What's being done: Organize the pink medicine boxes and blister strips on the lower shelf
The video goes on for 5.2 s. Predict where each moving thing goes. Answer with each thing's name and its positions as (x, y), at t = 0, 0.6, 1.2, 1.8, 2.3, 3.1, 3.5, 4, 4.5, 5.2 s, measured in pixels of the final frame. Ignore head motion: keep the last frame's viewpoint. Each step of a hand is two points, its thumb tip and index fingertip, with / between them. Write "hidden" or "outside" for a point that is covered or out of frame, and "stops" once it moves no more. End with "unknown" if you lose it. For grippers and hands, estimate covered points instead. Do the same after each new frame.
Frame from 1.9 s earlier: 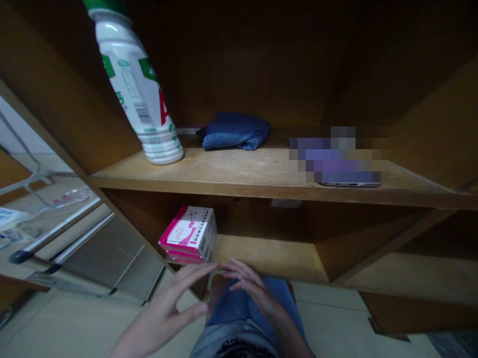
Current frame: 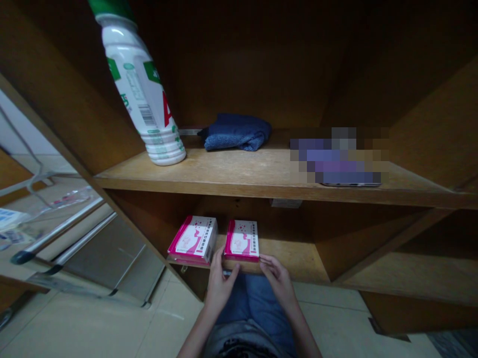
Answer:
left hand: (234, 263)/(225, 246) (232, 265)/(226, 256) (232, 265)/(225, 257) (232, 260)/(228, 259) (231, 257)/(225, 255) (237, 279)/(233, 260) (237, 277)/(227, 256) (236, 241)/(235, 232) (235, 248)/(226, 231) (240, 244)/(230, 226)
right hand: (261, 262)/(258, 255) (261, 264)/(258, 266) (260, 265)/(258, 261) (260, 265)/(258, 269) (253, 263)/(254, 270) (238, 291)/(244, 261) unknown

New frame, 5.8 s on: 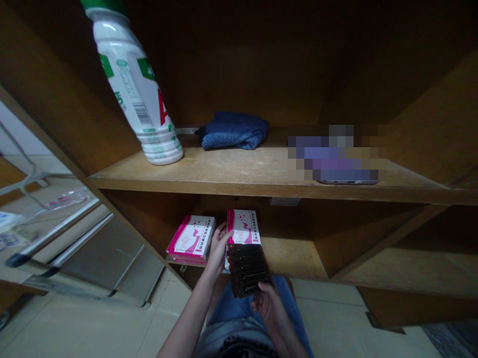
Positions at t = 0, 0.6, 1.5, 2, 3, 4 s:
dark brown blister tray of vials: (249, 270) (280, 252) (274, 247) stops
right hand: (257, 281)/(256, 283) (284, 265)/(284, 267) (282, 258)/(286, 255) (279, 258)/(290, 245) (224, 276)/(227, 251) (248, 292)/(250, 258)

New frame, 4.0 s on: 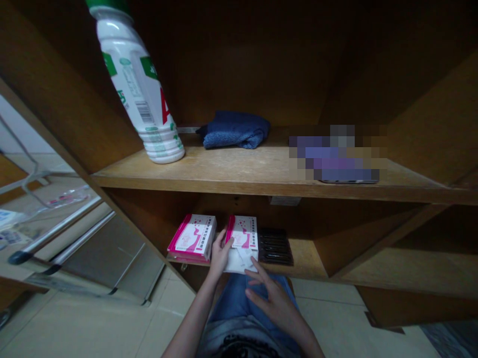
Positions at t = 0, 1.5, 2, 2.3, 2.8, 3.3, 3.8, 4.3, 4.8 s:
pink and white medicine box: (242, 234) (242, 234) (241, 259) stops
pink and white medicine box: (193, 236) (193, 236) (193, 236) (193, 236) (195, 236) (216, 224) (243, 227) stops
folded white paper leaflet: (246, 259) (297, 239) (294, 232) stops
left hand: (232, 238)/(229, 227) (233, 237)/(229, 227) (241, 257)/(237, 234) (200, 229)/(199, 217) (195, 223)/(188, 212) (213, 216)/(203, 200) (242, 225)/(234, 207) (241, 237)/(236, 221) (244, 241)/(235, 222)
right hand: (248, 289)/(250, 257) (311, 259)/(311, 241) (256, 253)/(252, 234) (220, 251)/(226, 226) (195, 259)/(210, 225) (218, 249)/(224, 216) (246, 246)/(251, 220) (250, 243)/(253, 221) (249, 243)/(252, 222)

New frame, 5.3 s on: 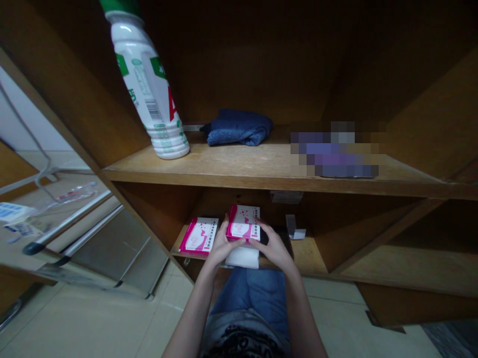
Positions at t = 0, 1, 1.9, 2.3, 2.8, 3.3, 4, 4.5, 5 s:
left hand: (246, 237)/(235, 214) (235, 233)/(234, 218) (236, 251)/(229, 215) (232, 237)/(233, 219) (227, 241)/(235, 223) (225, 240)/(235, 223) (231, 236)/(238, 228) (235, 233)/(236, 229) (234, 232)/(236, 228)
right hand: (251, 238)/(252, 220) (249, 237)/(252, 221) (244, 264)/(242, 233) (245, 278)/(244, 245) (249, 301)/(253, 255) (243, 276)/(242, 248) (253, 248)/(244, 239) (251, 254)/(240, 240) (250, 253)/(245, 242)

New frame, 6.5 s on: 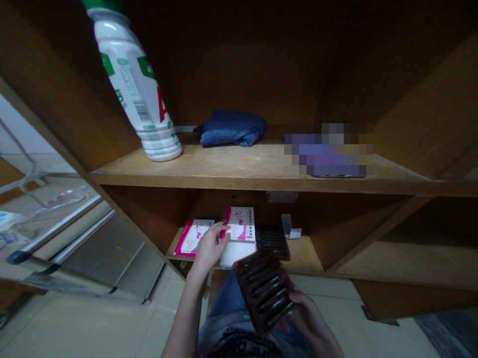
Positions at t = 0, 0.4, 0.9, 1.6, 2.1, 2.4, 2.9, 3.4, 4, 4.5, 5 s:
dark brown blister tray of vials: (264, 291) (283, 245) (272, 236) stops
right hand: (286, 294)/(273, 288) (294, 253)/(289, 252) (279, 238)/(280, 230) (290, 241)/(294, 230) (228, 273)/(223, 252) (220, 262)/(223, 240) (222, 258)/(227, 237) (221, 254)/(226, 239) (231, 281)/(233, 251) (235, 293)/(231, 262) (236, 275)/(239, 246)

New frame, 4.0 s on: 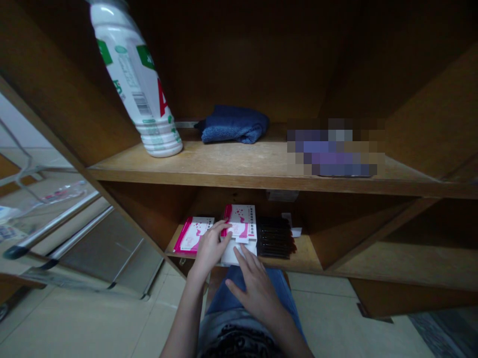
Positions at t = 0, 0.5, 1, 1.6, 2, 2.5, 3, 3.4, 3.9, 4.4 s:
folded white paper leaflet: (242, 242) (242, 243) (241, 244) (308, 228) (296, 218) (297, 230) (295, 231) hidden hidden hidden
right hand: (231, 279)/(233, 249) (234, 291)/(231, 260) (235, 274)/(239, 244) (316, 253)/(317, 231) (298, 225)/(296, 217) (293, 229)/(293, 228) (294, 236)/(297, 217) (292, 240)/(288, 221) (290, 225)/(279, 216) (290, 240)/(283, 227)

